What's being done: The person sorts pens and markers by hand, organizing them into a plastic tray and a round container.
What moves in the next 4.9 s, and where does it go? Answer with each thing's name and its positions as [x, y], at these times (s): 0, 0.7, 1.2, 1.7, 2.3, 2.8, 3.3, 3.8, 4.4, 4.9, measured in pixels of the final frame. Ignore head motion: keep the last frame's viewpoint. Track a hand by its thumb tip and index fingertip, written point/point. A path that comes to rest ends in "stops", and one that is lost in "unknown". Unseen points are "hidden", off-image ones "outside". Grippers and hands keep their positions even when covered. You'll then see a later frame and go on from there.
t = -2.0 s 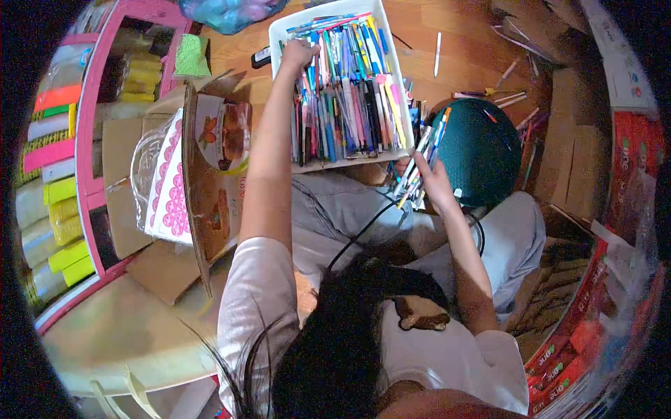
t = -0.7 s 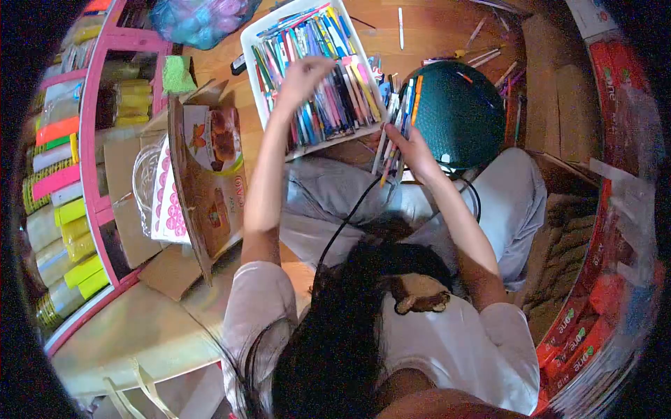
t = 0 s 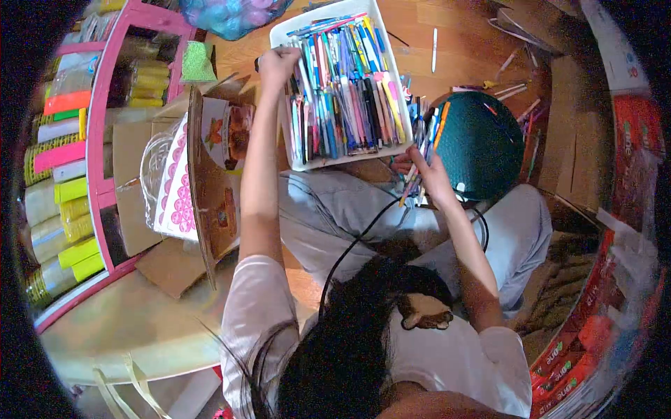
bundle of assorted pens: [425, 150] [427, 151] [435, 153] [431, 148] [428, 154] [437, 157] [435, 147] [433, 142] [316, 69] [317, 67]
white and pink pen: hidden hidden hidden [423, 159] [421, 150] [350, 94] [292, 65] [306, 66] hidden hidden
left hand: [298, 52]/[293, 54] [319, 45]/[312, 50] [378, 105]/[378, 107] [306, 52]/[296, 55] [430, 144]/[420, 133] [342, 71]/[345, 75] [288, 41]/[285, 47] [302, 50]/[294, 46] [284, 76]/[286, 75] [270, 76]/[272, 75]
right hand: [413, 151]/[409, 152] [412, 153]/[403, 150] [424, 150]/[416, 150] [423, 143]/[412, 145] [412, 158]/[403, 156] [431, 146]/[407, 139] [430, 138]/[408, 130] [420, 144]/[412, 143] [309, 68]/[314, 72] [311, 53]/[324, 52]

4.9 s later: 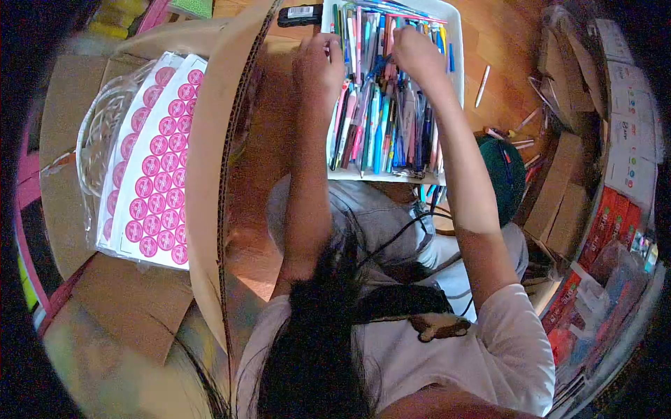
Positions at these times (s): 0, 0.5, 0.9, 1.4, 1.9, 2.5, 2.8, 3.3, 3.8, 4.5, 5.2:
left hand: [338, 42]/[336, 42] [375, 65]/[368, 59] [381, 65]/[374, 59] [399, 56]/[391, 55] [423, 184]/[432, 177] [418, 175]/[419, 167] [384, 157]/[373, 149] [381, 138]/[369, 128] [379, 148]/[360, 149] [358, 161]/[349, 156] [434, 186]/[431, 173]
right hand: [395, 40]/[404, 45] [392, 25]/[411, 29] [410, 35]/[422, 32] [483, 170]/[486, 163] [472, 222]/[471, 215] [473, 223]/[470, 214] [466, 221]/[462, 212] [464, 222]/[459, 213] [461, 220]/[457, 212] [462, 222]/[457, 213] [448, 198]/[458, 188]

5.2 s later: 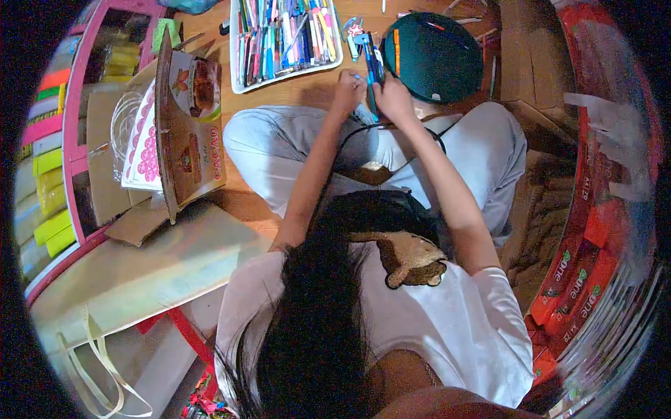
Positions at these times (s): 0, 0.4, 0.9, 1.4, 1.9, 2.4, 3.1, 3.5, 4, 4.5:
round dark green basket: [432, 58] [432, 58] [432, 58] [432, 58] [432, 58] [432, 58] [430, 54] [413, 71] [410, 69] [407, 61]
bunch of blue pens: [372, 71] [357, 53] [376, 45] [426, 44] [413, 27] stops
handful of pink, purple and white pens: hidden hidden hidden hidden [476, 25] [476, 25] [476, 25] [476, 25] [468, 21] [464, 18]
left hand: [365, 85]/[356, 76] [333, 88]/[330, 87] [338, 89]/[337, 88] [357, 77]/[349, 56] [341, 51]/[337, 36] [339, 51]/[334, 35] [388, 56]/[372, 65] [369, 75]/[359, 78] [366, 74]/[355, 77] [380, 62]/[371, 63]
right hand: [373, 86]/[387, 77] [355, 74]/[373, 62] [385, 67]/[395, 64] [436, 51]/[455, 46] outside outside [454, 45]/[472, 48] [479, 43]/[499, 68] [456, 26]/[479, 32] outside

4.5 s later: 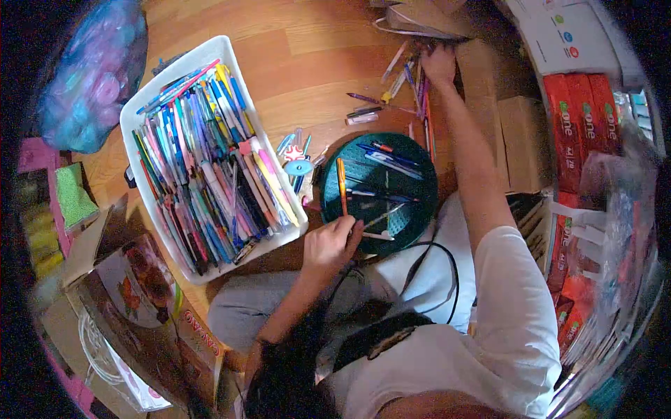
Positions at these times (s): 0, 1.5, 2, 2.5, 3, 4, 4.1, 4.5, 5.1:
handful of pink, purple and white pens: [411, 82] [409, 140] [396, 123] [398, 165] [398, 195] [384, 192] [384, 192] [384, 192] hidden
left hand: [361, 225]/[349, 226] [410, 94]/[418, 72] [395, 79]/[380, 80] [382, 183]/[378, 170] [389, 205]/[411, 179] [380, 124]/[364, 119] [377, 122]/[362, 117] [371, 124]/[356, 121] [454, 378]/[448, 359]
right hand: [420, 47]/[439, 44] [439, 146]/[444, 140] [438, 143]/[437, 136] [440, 140]/[437, 136] [428, 152]/[434, 143] [432, 153]/[432, 148] [431, 154]/[430, 150] [433, 153]/[431, 148] [447, 329]/[441, 318]

